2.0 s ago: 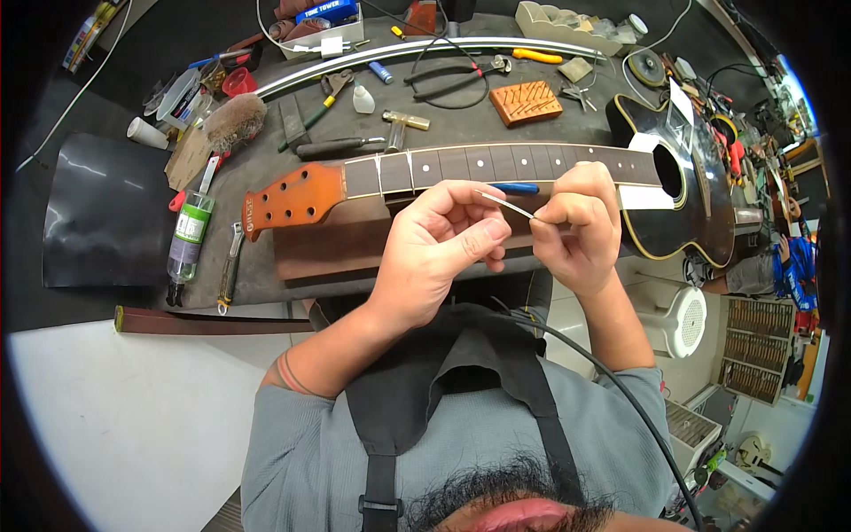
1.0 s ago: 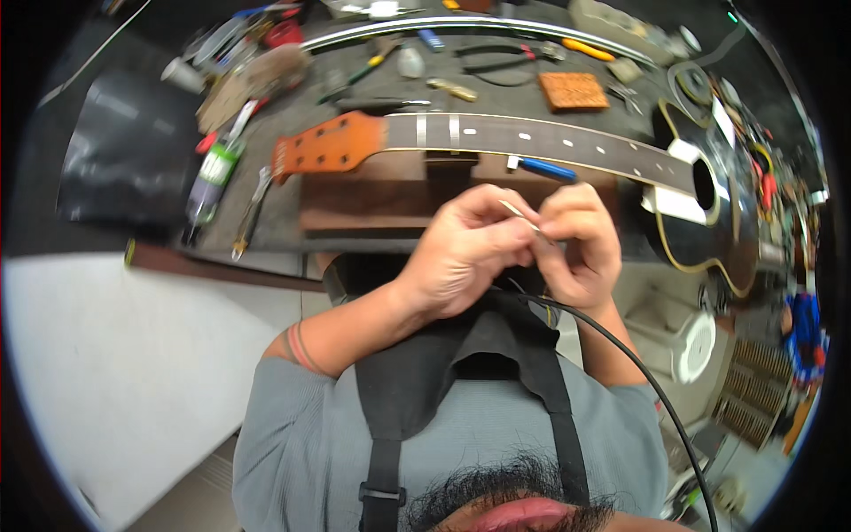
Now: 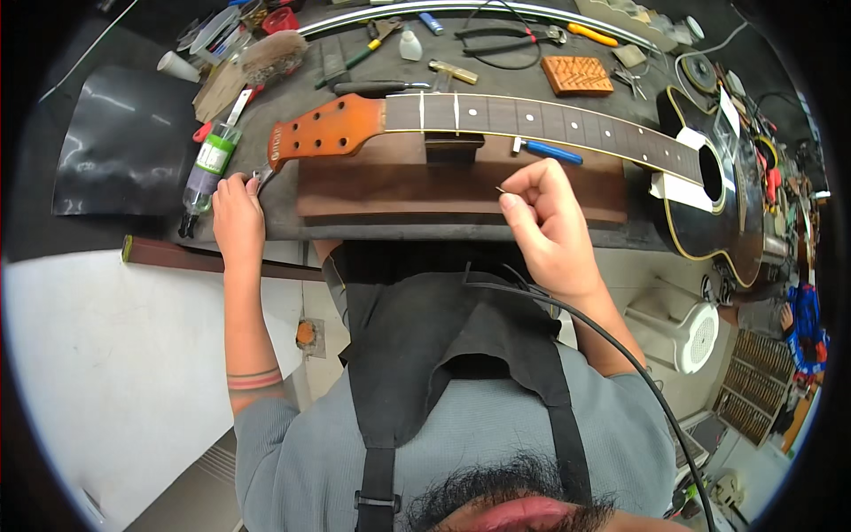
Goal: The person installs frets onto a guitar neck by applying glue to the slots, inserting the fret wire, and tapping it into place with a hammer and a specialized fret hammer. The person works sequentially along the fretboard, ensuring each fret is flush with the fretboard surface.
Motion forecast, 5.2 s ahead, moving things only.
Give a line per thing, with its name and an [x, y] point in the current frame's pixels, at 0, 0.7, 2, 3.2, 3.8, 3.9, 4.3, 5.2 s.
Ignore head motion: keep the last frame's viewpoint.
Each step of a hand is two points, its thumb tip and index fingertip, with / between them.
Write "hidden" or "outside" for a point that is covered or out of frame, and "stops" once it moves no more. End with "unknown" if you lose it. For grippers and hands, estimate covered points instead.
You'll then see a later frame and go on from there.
short silver fret wire: [507, 193] [500, 191] [499, 222] stops
metal fret tang nipper: [262, 182] [257, 222] [437, 233] [446, 239] [447, 239] [445, 239] [441, 235] [446, 243]
left hand: [255, 182]/[244, 180] [261, 214]/[277, 212] [453, 254]/[429, 263] [446, 250]/[443, 255] [448, 252]/[442, 258] [444, 251]/[441, 258] [443, 248]/[430, 260] [454, 258]/[430, 267]
right hand: [504, 199]/[509, 191] [505, 199]/[507, 191] [489, 228]/[489, 219] [487, 231]/[497, 218] [487, 230]/[499, 217] [488, 232]/[499, 217] [495, 232]/[504, 216] [495, 238]/[505, 224]

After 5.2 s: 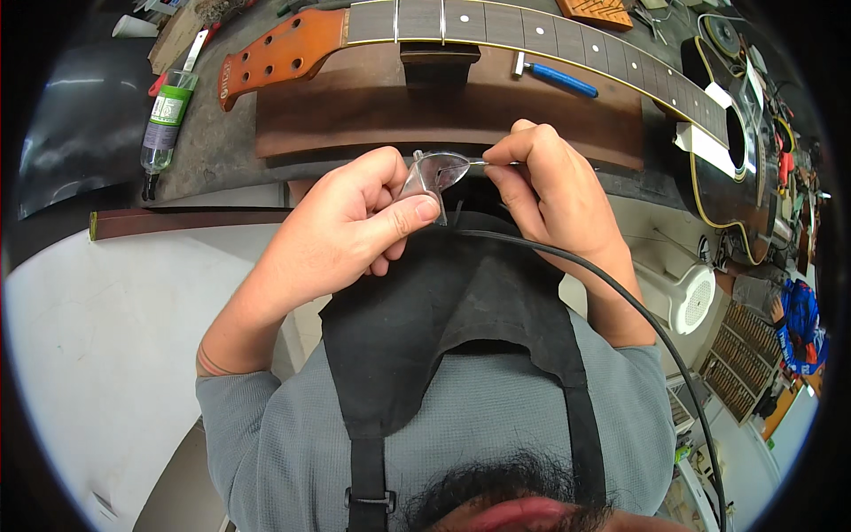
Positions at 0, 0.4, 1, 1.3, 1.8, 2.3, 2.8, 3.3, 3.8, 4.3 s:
short silver fret wire: [496, 162] [498, 163] [539, 143] [531, 146] [527, 145] [527, 147] [522, 149] [521, 153] [517, 159] [517, 160]
metal fret tang nipper: [424, 182] [427, 184] [448, 174] [447, 170] [443, 172] [446, 173] [448, 172] [448, 174] stops
left hand: [437, 200]/[408, 211] [442, 201]/[410, 214] [471, 199]/[434, 207] [470, 200]/[439, 206] [451, 189]/[431, 208] [445, 193]/[436, 208] [443, 190]/[450, 189] [444, 197]/[445, 195] [453, 200]/[436, 212] [461, 201]/[433, 215]
right hand: [491, 175]/[503, 158] [504, 164]/[515, 149] [553, 143]/[550, 137] [544, 146]/[545, 141] [537, 144]/[542, 140] [535, 147]/[542, 142] [520, 156]/[534, 150] [521, 161]/[533, 154] stops

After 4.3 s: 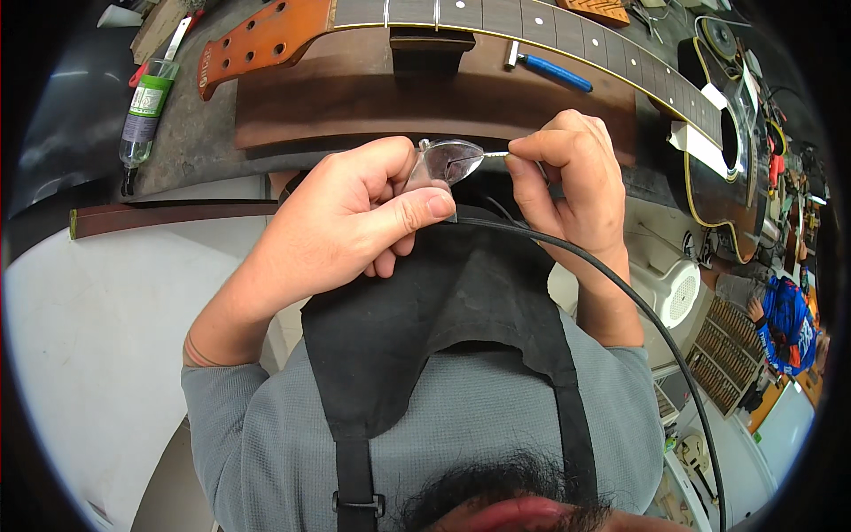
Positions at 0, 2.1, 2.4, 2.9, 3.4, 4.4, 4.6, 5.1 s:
short silver fret wire: [509, 153] [501, 147] [502, 141] [502, 143] [500, 147] [469, 122] [475, 88] [488, 141]
metal fret tang nipper: [433, 172] [429, 171] [427, 165] [425, 166] [361, 146] [181, 122] stops
left hand: [450, 196]/[420, 210] [440, 190]/[430, 194] [435, 186]/[428, 191] [433, 187]/[427, 188] [348, 159]/[352, 126] [463, 135]/[480, 118] [467, 99]/[478, 103] [482, 132]/[478, 145]
right hand: [511, 162]/[521, 151] [504, 151]/[540, 161] [501, 154]/[523, 121] [501, 155]/[517, 139] [508, 156]/[523, 149] [473, 145]/[501, 141] [480, 169]/[503, 112] [483, 198]/[485, 89]

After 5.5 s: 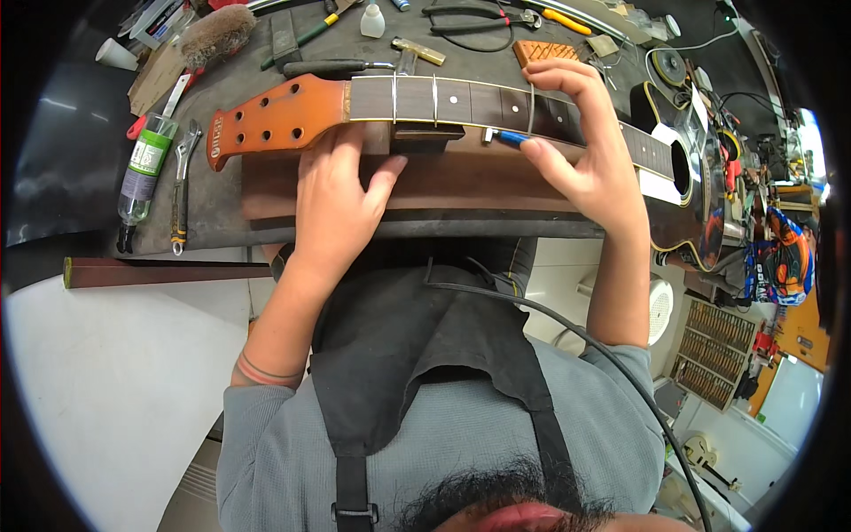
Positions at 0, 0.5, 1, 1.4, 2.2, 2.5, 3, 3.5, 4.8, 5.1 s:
short silver fret wire: [532, 108] [492, 108] [488, 108] [488, 111] [492, 113] [492, 112] [494, 114] [492, 113] [455, 105] [452, 100]
black acoustic guitar with orange headstock: [568, 121] [548, 122] [570, 132] [566, 135] [570, 141] [573, 142] [578, 146] [567, 139] [587, 129] [586, 131]
left hand: [394, 151]/[374, 130] [431, 150]/[419, 117] [435, 169]/[426, 134] [419, 176]/[424, 105] [420, 180]/[428, 106] [429, 177]/[427, 103] [431, 182]/[427, 111] [413, 178]/[419, 107] [554, 163]/[568, 139] [490, 204]/[516, 178]
right hand: [527, 147]/[536, 82] [502, 145]/[500, 80] [506, 150]/[496, 81] [509, 157]/[497, 84] [509, 161]/[501, 88] [507, 161]/[502, 88] [501, 164]/[505, 93] [499, 163]/[500, 90] [465, 134]/[475, 83] [460, 127]/[472, 79]

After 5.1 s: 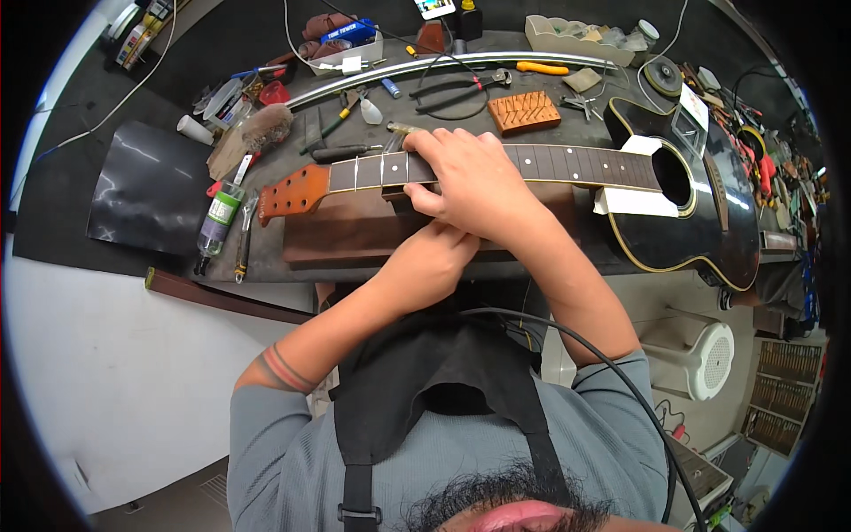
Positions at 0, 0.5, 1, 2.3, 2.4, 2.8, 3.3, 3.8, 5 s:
small blue-handled fret hammer: hidden [358, 247] [330, 182] [379, 183] [375, 189] [382, 183] [387, 190] [373, 188] [374, 165]
left hand: [464, 249]/[483, 223] [343, 260]/[366, 251] [322, 199]/[334, 191] [360, 199]/[369, 170] [361, 203]/[368, 173] [361, 205]/[373, 168] [362, 201]/[380, 173] [359, 203]/[368, 167] [355, 182]/[362, 158]
right hand: [415, 187]/[420, 148] [423, 187]/[422, 149] [425, 191]/[422, 149] [434, 197]/[420, 149] stops

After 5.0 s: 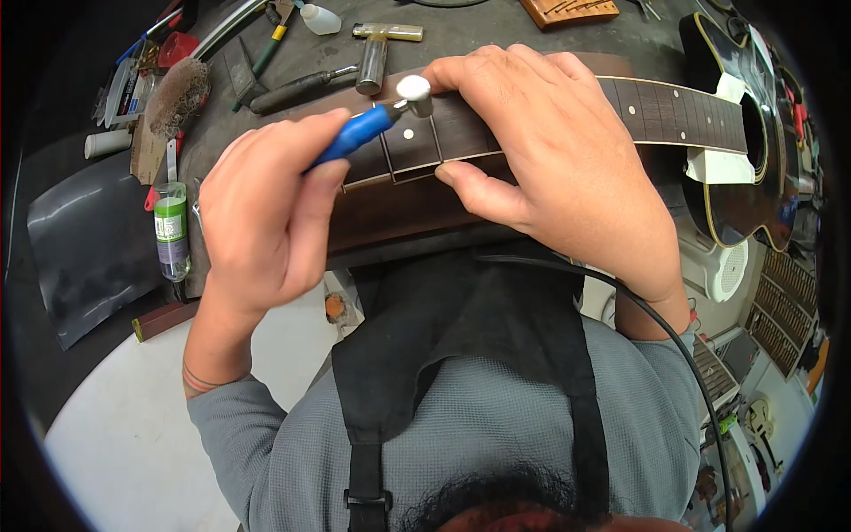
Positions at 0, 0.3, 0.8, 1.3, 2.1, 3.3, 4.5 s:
small blue-handled fret hammer: [359, 130] [307, 189] [385, 162] [384, 168] [378, 163] [369, 140] [309, 148]
left hand: [332, 170]/[332, 127] [339, 190]/[344, 134] [356, 192]/[372, 141] [356, 200]/[364, 145] [346, 186]/[357, 142] [340, 171]/[329, 122] [327, 161]/[332, 119]
right hand: [474, 163]/[447, 85] [471, 159]/[446, 85] [471, 162]/[447, 84] [470, 163]/[447, 87] [459, 176]/[446, 88] [449, 170]/[435, 86] [438, 173]/[434, 80]

